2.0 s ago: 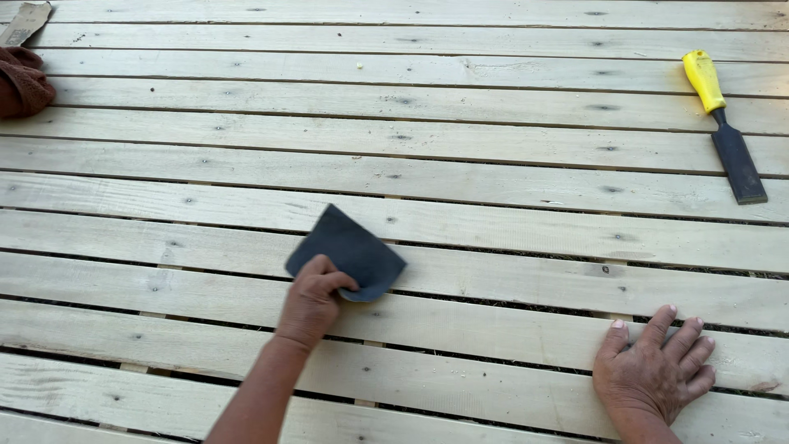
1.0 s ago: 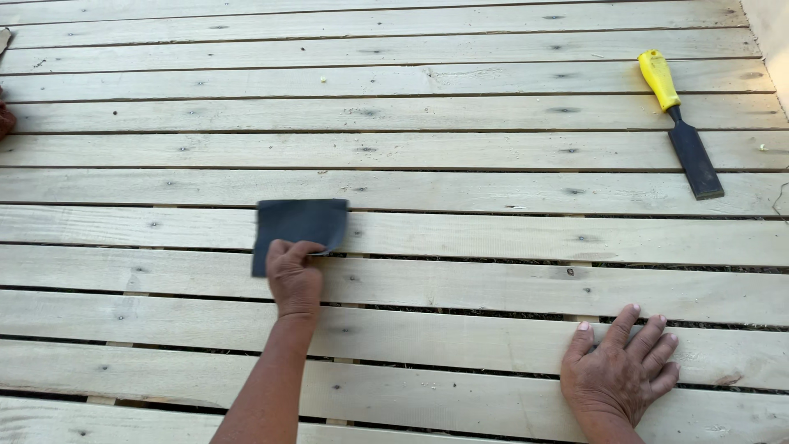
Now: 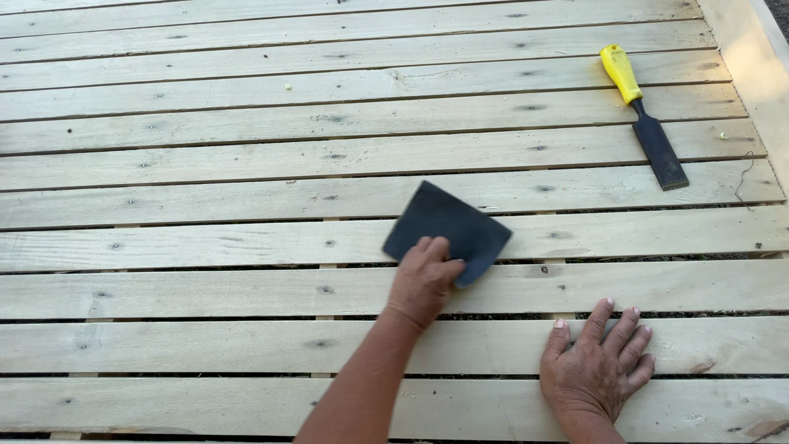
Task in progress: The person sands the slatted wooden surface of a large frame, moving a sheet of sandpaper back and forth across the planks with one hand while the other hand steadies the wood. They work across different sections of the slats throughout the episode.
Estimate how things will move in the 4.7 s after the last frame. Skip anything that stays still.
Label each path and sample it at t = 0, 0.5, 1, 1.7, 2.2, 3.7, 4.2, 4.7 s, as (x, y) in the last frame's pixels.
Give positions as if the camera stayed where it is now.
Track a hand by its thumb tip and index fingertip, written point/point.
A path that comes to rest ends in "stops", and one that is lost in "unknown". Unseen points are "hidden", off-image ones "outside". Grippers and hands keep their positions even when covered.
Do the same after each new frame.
dark sandpaper sheet: (448, 231) (517, 228) (403, 249) (686, 252) (607, 238) (690, 239) (690, 223) (556, 276)
yellow-handled chisel: (644, 117) (644, 117) (644, 117) (644, 117) (642, 118) (670, 101) stops
left hand: (450, 267)/(460, 269) (523, 269)/(537, 269) (424, 266)/(428, 244) (708, 285)/(729, 254) (648, 255)/(640, 215) (724, 278)/(735, 229) (717, 257)/(736, 213) (601, 285)/(585, 244)
right hand: (560, 325)/(613, 303) (556, 323)/(605, 302) (604, 264)/(612, 221) (707, 324)/(752, 289) (701, 330)/(739, 298) (705, 329)/(740, 299) (710, 327)/(748, 296) (687, 412)/(712, 364)

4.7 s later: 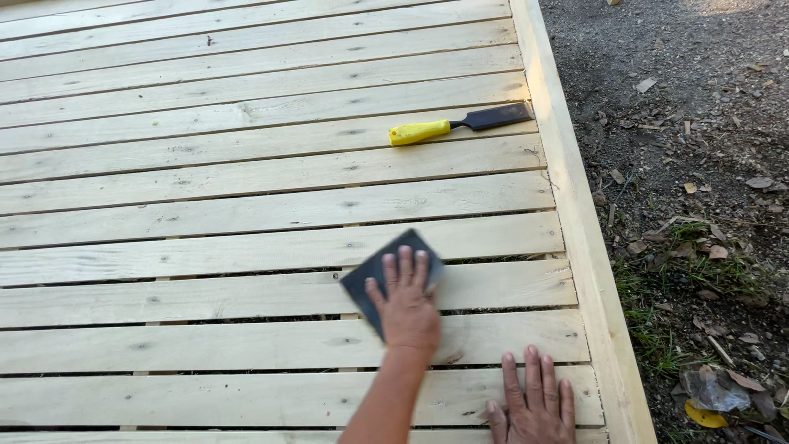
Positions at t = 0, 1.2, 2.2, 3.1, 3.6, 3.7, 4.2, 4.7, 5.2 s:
dark sandpaper sheet: (392, 281) (298, 296) (477, 339) (387, 361) (400, 361) (411, 336) (456, 334) (391, 347) (332, 330)
left hand: (431, 288)/(420, 251) (343, 287)/(325, 257) (493, 382)/(513, 335) (411, 384)/(428, 335) (415, 393)/(437, 340) (425, 369)/(443, 319) (474, 365)/(487, 315) (421, 356)/(423, 308) (381, 336)/(375, 299)
right hand: (494, 401)/(514, 357) (541, 400)/(580, 368) (548, 395)/(585, 365) (549, 393)/(587, 362) (551, 392)/(587, 360) (549, 391)/(588, 359) (548, 391)/(586, 359) (544, 393)/(583, 361) (543, 396)/(581, 364)

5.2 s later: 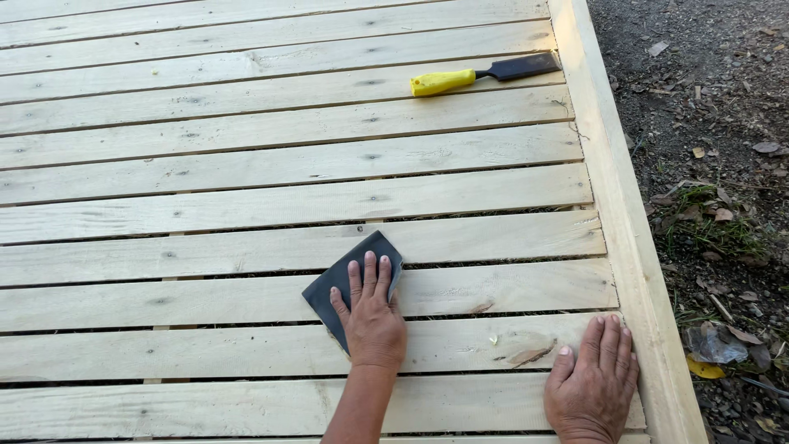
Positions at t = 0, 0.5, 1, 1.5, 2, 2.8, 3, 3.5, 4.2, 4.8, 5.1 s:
dark sandpaper sheet: (353, 289) (450, 256) (500, 240) (505, 244) (475, 247) (532, 241) (408, 250) (459, 249) (402, 250) (312, 255) (361, 247)
left hand: (402, 294)/(395, 257) (481, 282)/(480, 235) (522, 270)/(537, 267) (517, 274)/(530, 276) (488, 275)/(506, 274) (545, 271)/(560, 271) (420, 276)/(443, 272) (478, 271)/(496, 269) (420, 273)/(438, 275) (322, 277)/(344, 272) (374, 270)/(392, 267)

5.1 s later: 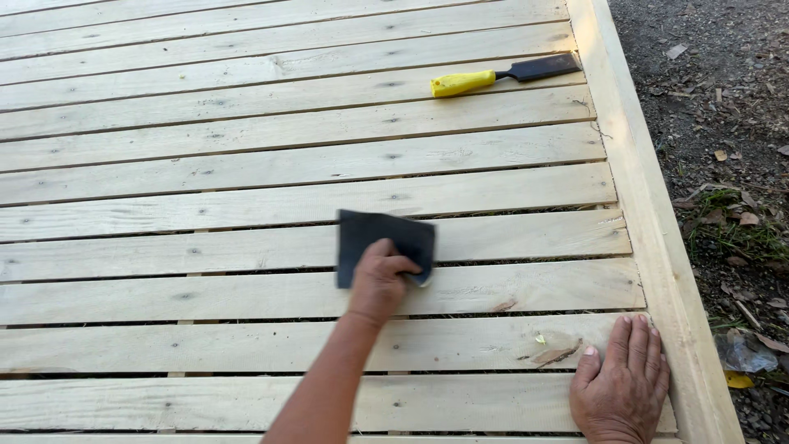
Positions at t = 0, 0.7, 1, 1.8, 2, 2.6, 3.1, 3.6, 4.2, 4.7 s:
dark sandpaper sheet: (385, 248) (441, 238) (312, 248) (412, 246) (399, 246) (368, 245) (391, 242) (365, 242) (335, 248) (263, 251)
left hand: (397, 271)/(415, 268) (453, 271)/(464, 269) (336, 275)/(349, 273) (425, 275)/(435, 272) (409, 273)/(418, 271) (378, 271)/(389, 272) (399, 273)/(410, 273) (376, 268)/(386, 269) (348, 269)/(356, 271) (274, 278)/(285, 274)
right hand: (590, 349)/(629, 316) (498, 317)/(546, 293) (479, 319)/(527, 294) (486, 320)/(531, 294) (487, 320)/(532, 294) (486, 316)/(533, 292) (488, 314)/(533, 290) (487, 315)/(534, 291) (410, 315)/(461, 303) (414, 317)/(468, 305)

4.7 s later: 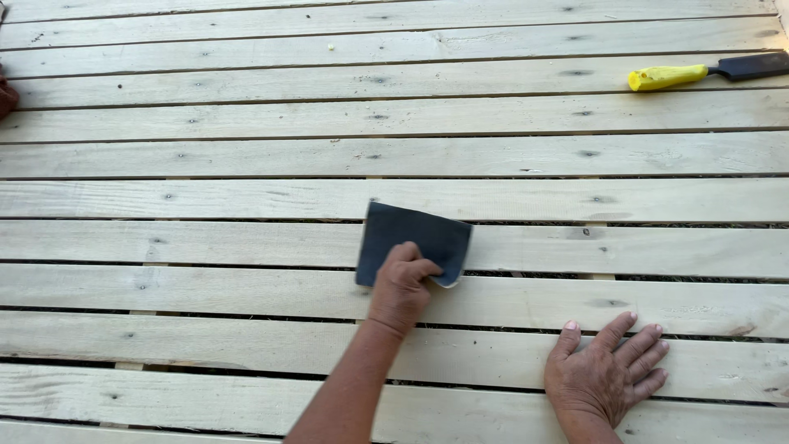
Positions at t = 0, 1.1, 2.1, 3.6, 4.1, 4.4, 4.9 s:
dark sandpaper sheet: (413, 244) (307, 244) (384, 245) (456, 246) (438, 246) (454, 245) (500, 244)
left hand: (423, 274)/(439, 271) (329, 264)/(343, 262) (387, 270)/(407, 275) (464, 278)/(472, 285) (448, 279)/(458, 283) (462, 277)/(471, 281) (508, 281)/(515, 283)

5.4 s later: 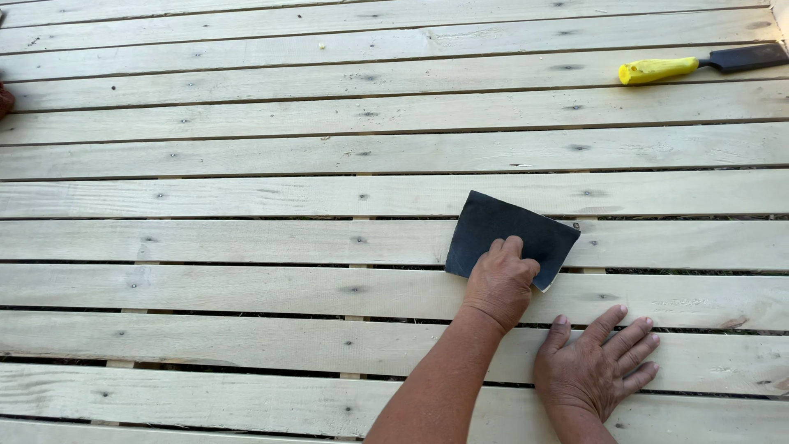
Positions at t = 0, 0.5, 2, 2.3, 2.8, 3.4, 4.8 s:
dark sandpaper sheet: (510, 241) (476, 242) (460, 301) (417, 296) (394, 289) (427, 290) (472, 288)
left hand: (521, 275)/(530, 275) (482, 274)/(490, 280) (470, 337)/(480, 337) (431, 326)/(443, 329) (407, 323)/(420, 321) (441, 322)/(451, 323) (480, 324)/(494, 324)
right hand: (562, 319)/(628, 310) (559, 322)/(626, 312) (557, 320)/(623, 309) (561, 316)/(622, 304) (570, 344)/(609, 318) (552, 356)/(592, 326) (553, 355)/(593, 325)

